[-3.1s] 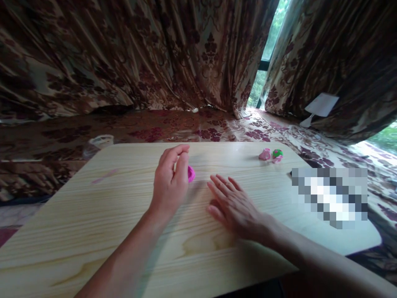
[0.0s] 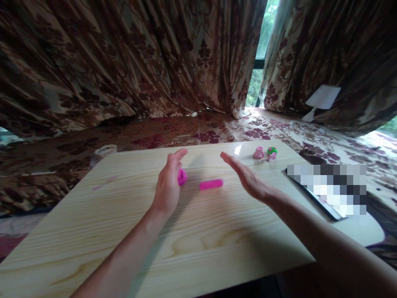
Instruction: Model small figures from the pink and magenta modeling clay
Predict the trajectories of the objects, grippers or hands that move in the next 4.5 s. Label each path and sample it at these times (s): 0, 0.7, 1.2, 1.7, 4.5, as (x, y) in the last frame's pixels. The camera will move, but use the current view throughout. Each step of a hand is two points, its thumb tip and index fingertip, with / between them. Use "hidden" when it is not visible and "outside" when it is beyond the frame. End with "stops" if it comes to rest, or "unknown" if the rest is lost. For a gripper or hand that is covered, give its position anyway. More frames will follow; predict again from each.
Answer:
magenta clay roll: (212, 185) (211, 179) (210, 182) (204, 181) (202, 209)
right hand: (228, 162)/(219, 154) (225, 156)/(215, 153) (199, 164)/(201, 152) (196, 180)/(199, 164) (202, 235)/(196, 198)

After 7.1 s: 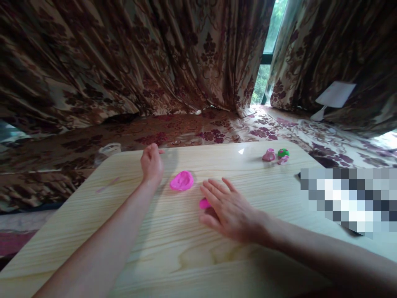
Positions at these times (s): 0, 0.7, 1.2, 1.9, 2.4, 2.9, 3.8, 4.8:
magenta clay roll: (208, 204) (248, 265) (232, 157) (223, 176) (226, 179) (226, 184) (227, 180) (221, 175)
right hand: (201, 216)/(202, 186) (245, 178)/(235, 178) (261, 141)/(237, 150) (242, 168)/(226, 157) (240, 175)/(225, 160) (233, 182)/(218, 167) (239, 175)/(221, 167) (247, 164)/(235, 151)

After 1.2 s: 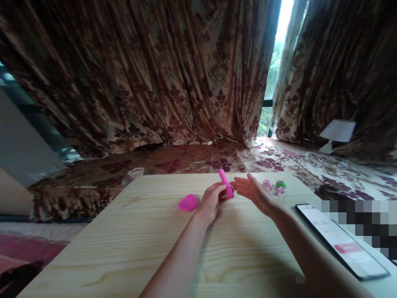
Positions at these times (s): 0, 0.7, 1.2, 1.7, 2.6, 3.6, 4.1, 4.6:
magenta clay roll: (226, 184) (220, 200) (221, 202) (220, 206) (221, 203) (218, 198) (218, 194) (213, 195)
left hand: (227, 187)/(232, 187) (221, 204)/(226, 201) (224, 201)/(227, 198) (224, 201)/(228, 198) (227, 206)/(230, 198) (220, 199)/(222, 192) (219, 197)/(221, 192) (216, 198)/(215, 191)
right hand: (249, 172)/(233, 178) (230, 192)/(220, 183) (228, 198)/(219, 186) (224, 203)/(214, 191) (228, 198)/(216, 191) (235, 190)/(228, 179) (237, 188)/(217, 190) (228, 196)/(225, 190)

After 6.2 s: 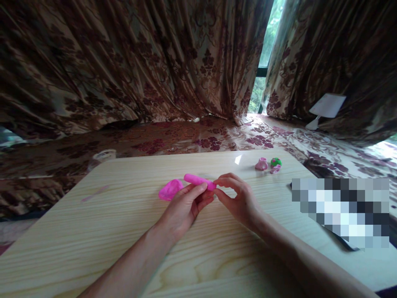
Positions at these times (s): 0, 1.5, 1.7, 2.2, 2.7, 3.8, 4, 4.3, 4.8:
magenta clay roll: (200, 182) (193, 201) (197, 203) (210, 193) (195, 203) (224, 193) (220, 193) (216, 190) (214, 191)
left hand: (206, 186)/(209, 185) (195, 180)/(223, 178) (196, 180)/(224, 180) (199, 180)/(226, 178) (197, 180)/(226, 178) (226, 196)/(232, 191) (225, 199)/(228, 190) (220, 202)/(224, 191) (218, 200)/(223, 195)
right hand: (218, 190)/(214, 182) (197, 224)/(197, 178) (199, 221)/(200, 176) (197, 215)/(203, 173) (194, 225)/(198, 180) (230, 177)/(228, 159) (227, 179)/(224, 163) (222, 185)/(217, 173) (220, 189)/(210, 175)

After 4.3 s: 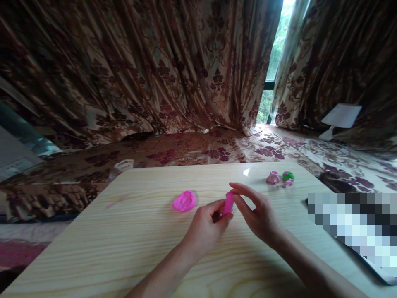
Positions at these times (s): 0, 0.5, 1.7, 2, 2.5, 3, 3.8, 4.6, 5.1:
magenta clay roll: (229, 204) (227, 204) (216, 210) (216, 205) (216, 197) (217, 195) (220, 195) (218, 196) (224, 205)
left hand: (233, 216)/(237, 205) (231, 214)/(236, 209) (224, 212)/(227, 212) (223, 213)/(227, 215) (217, 199)/(219, 195) (215, 196)/(217, 193) (218, 199)/(217, 189) (216, 198)/(217, 191) (232, 210)/(233, 207)
right hand: (235, 199)/(230, 187) (234, 202)/(224, 189) (209, 195)/(204, 179) (201, 195)/(199, 180) (222, 179)/(217, 169) (227, 203)/(224, 189) (231, 203)/(225, 188) (227, 207)/(222, 199) (238, 202)/(231, 187)

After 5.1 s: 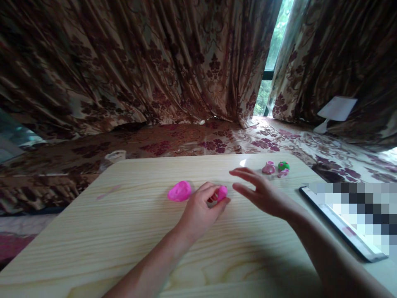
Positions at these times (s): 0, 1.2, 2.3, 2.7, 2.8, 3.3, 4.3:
magenta clay roll: (220, 195) (218, 197) (211, 182) (214, 186) (216, 185) (218, 191) (212, 199)
left hand: (227, 199)/(229, 197) (224, 201)/(226, 202) (208, 185)/(210, 176) (209, 184)/(211, 179) (212, 188)/(213, 177) (218, 198)/(222, 187) (217, 201)/(213, 204)
right hand: (233, 191)/(227, 177) (194, 167)/(196, 159) (219, 191)/(216, 180) (224, 192)/(219, 182) (225, 191)/(222, 178) (226, 192)/(220, 185) (190, 166)/(195, 160)

